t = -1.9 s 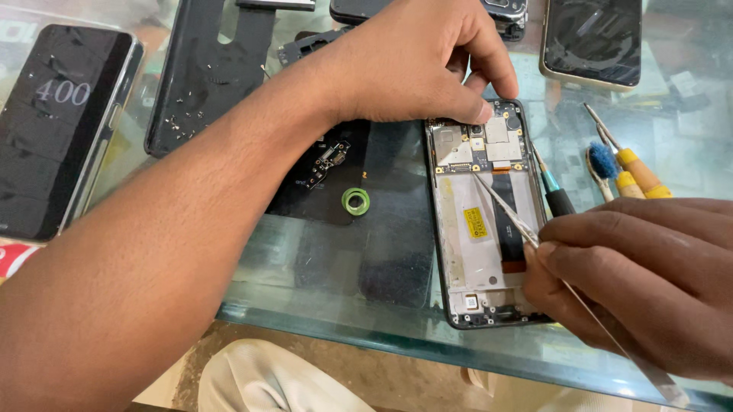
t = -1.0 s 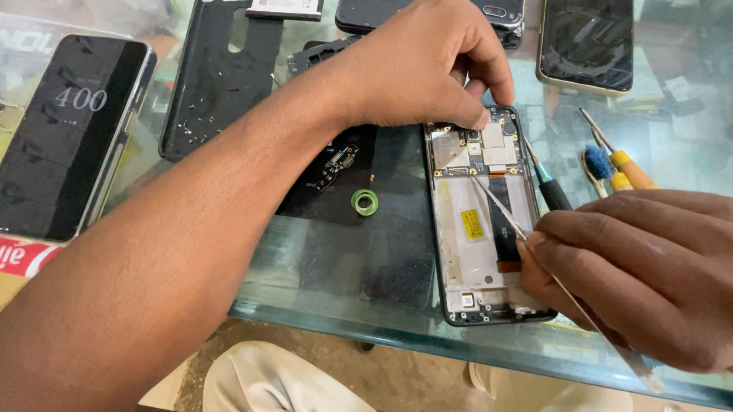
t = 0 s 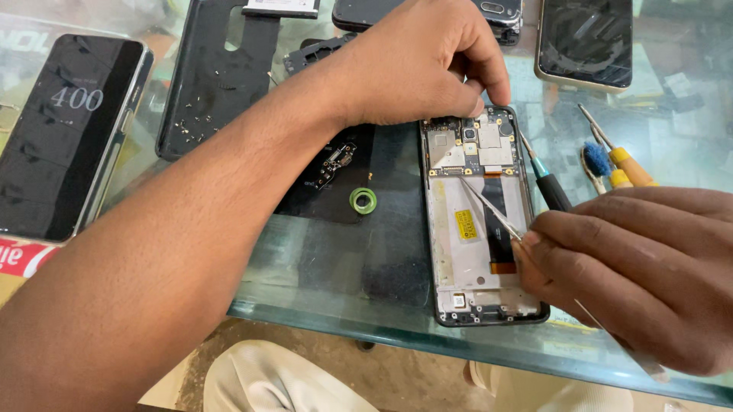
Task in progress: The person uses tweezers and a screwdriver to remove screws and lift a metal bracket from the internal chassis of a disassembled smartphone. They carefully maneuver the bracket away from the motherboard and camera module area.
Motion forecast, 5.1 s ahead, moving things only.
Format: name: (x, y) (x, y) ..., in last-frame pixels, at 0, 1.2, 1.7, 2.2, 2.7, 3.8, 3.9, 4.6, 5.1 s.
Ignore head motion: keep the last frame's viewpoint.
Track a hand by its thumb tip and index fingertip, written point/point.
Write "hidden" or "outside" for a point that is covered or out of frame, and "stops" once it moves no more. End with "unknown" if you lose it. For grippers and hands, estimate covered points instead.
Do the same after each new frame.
opened smartphone chassis: (481, 215) (482, 215) (484, 215) (491, 216) stops
metal tweezers: (552, 277) (530, 245) (513, 222) (516, 218) (543, 237) (568, 260) (567, 259) (565, 271) (678, 251)
left hand: (475, 110)/(498, 98) (476, 111)/(500, 97) (475, 109)/(497, 97) (473, 159)/(487, 104) (453, 175)/(500, 83) (419, 194)/(506, 90) (418, 194)/(503, 92) (423, 191)/(506, 100) (455, 156)/(506, 95)
right hand: (524, 282)/(536, 245) (529, 285)/(537, 243) (530, 278)/(532, 233) (527, 271)/(540, 230) (527, 276)/(542, 234) (525, 267)/(546, 232) (525, 261)/(549, 230) (536, 263)/(544, 236) (577, 206)/(588, 176)

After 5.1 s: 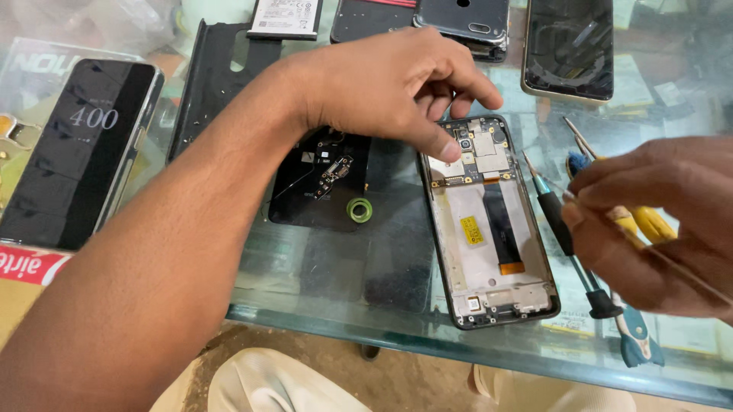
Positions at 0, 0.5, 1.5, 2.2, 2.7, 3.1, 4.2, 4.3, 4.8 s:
metal tweezers: (659, 254) (652, 184) (658, 156) (622, 92) (616, 213) (607, 225) (617, 231) (624, 232) (638, 225)
left hand: (448, 166)/(495, 107) (444, 185)/(493, 114) (470, 182)/(488, 114) (470, 182)/(490, 116) (459, 189)/(487, 121) (461, 190)/(483, 112) (464, 187)/(540, 68) (461, 190)/(535, 67) (468, 187)/(548, 59)
right hand: (564, 212)/(572, 183) (580, 175)/(574, 157) (586, 156)/(580, 164) (623, 100)/(607, 105) (551, 225)/(551, 214) (540, 231)/(535, 208) (547, 242)/(536, 223) (541, 241)/(539, 223) (562, 248)/(585, 247)

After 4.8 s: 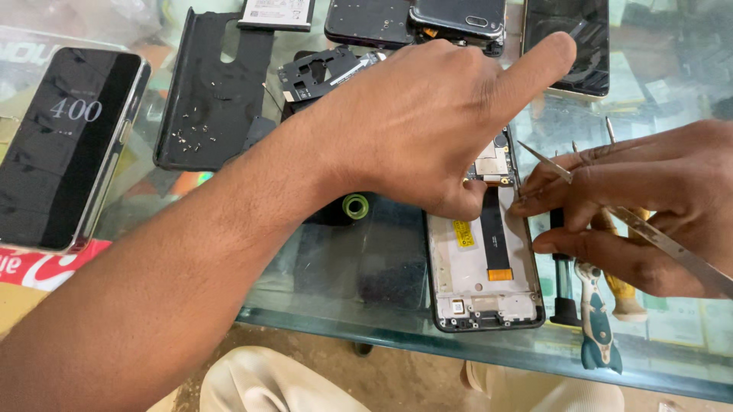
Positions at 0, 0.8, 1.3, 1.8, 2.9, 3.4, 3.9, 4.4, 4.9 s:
opened smartphone chassis: (481, 225) (480, 228) (479, 226) (475, 227) (475, 157) (492, 165) (498, 172) (503, 172) (504, 174)
metal tweezers: (632, 221) (631, 231) (631, 230) (624, 240) (702, 168) (699, 178) (709, 181) (693, 155) (696, 159)
left hand: (464, 183)/(546, 54) (463, 186)/(544, 54) (472, 112)/(489, 58) (454, 82)/(445, 79) (472, 6)/outside (483, 20)/outside (484, 40)/(468, 3) (481, 16)/(480, 5) (479, 20)/(481, 13)
right hand: (556, 244)/(579, 243) (551, 248)/(529, 215) (553, 247)/(526, 216) (542, 248)/(517, 212) (575, 151)/(629, 162) (576, 167)/(642, 179) (579, 169)/(648, 182) (579, 159)/(639, 161) (582, 161)/(641, 160)

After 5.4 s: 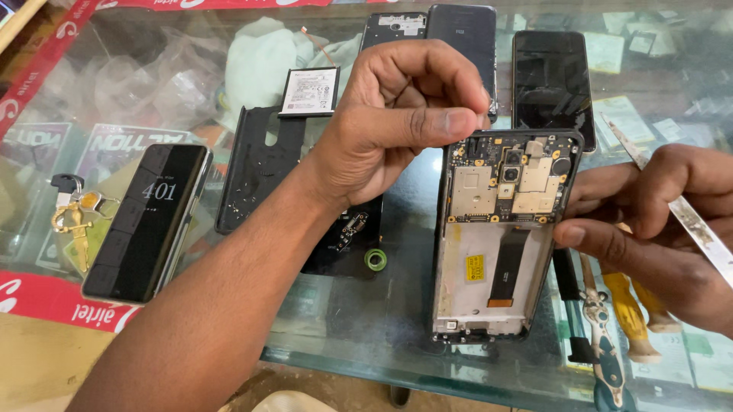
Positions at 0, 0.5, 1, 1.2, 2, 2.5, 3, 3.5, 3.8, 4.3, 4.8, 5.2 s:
opened smartphone chassis: (503, 235) (503, 237) (502, 238) (501, 237) (500, 239) (506, 203) (500, 207) (502, 210) (505, 205) (521, 210) (524, 211) (542, 221)
metal tweezers: (684, 213) (683, 215) (686, 216) (687, 218) (682, 214) (704, 207) (691, 206) (695, 205) (698, 199) (703, 191) (690, 196) (700, 201)
left hand: (463, 124)/(462, 118) (463, 124)/(462, 120) (463, 127)/(461, 120) (462, 127)/(462, 120) (463, 128)/(462, 121) (500, 112)/(524, 117) (488, 127)/(497, 138) (488, 130)/(494, 145) (491, 137)/(502, 120) (508, 186)/(524, 97) (506, 179)/(483, 94) (510, 189)/(482, 110)
right hand: (582, 219)/(634, 216) (580, 219)/(634, 218) (578, 222)/(635, 225) (580, 223)/(635, 232) (578, 221)/(636, 233) (578, 194)/(639, 201) (576, 200)/(634, 204) (580, 197)/(639, 200) (582, 196)/(642, 193) (590, 183)/(644, 183) (574, 203)/(636, 194) (570, 194)/(637, 191)

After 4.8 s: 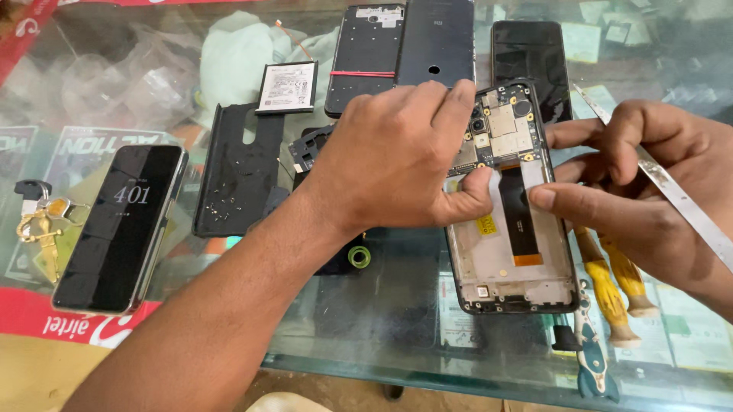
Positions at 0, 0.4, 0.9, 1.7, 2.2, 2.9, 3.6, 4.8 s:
opened smartphone chassis: (504, 200) (521, 210) (525, 220) (541, 232) (503, 193) (502, 202) (483, 240) (484, 246)
metal tweezers: (661, 180) (670, 185) (664, 198) (678, 195) (673, 193) (670, 195) (592, 242) (599, 102)
left hand: (485, 169)/(460, 84) (489, 179)/(459, 101) (478, 200)/(439, 162) (482, 192)/(432, 167) (485, 149)/(483, 96) (487, 160)/(500, 141) (465, 180)/(449, 151) (460, 153)/(474, 143)
right hand: (552, 191)/(610, 180) (548, 183)/(611, 177) (543, 184)/(613, 195) (551, 179)/(621, 204) (549, 177)/(616, 192) (551, 170)/(613, 187) (524, 227)/(604, 240) (627, 120)/(600, 153)

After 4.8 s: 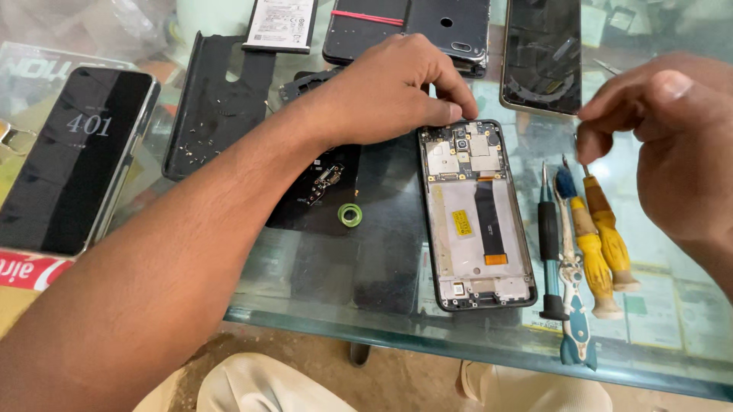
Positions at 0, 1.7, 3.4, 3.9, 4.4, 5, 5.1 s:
opened smartphone chassis: (474, 214) (467, 221) (467, 245) (465, 252) (467, 249) (456, 248) (458, 247)
metal tweezers: (613, 71) hidden hidden hidden (644, 108) (641, 156) (641, 156)
left hand: (462, 115)/(477, 106) (478, 175)/(486, 122) (470, 209)/(478, 132) (475, 206)/(491, 152) (481, 208)/(492, 155) (464, 174)/(484, 150) (457, 164)/(482, 149)

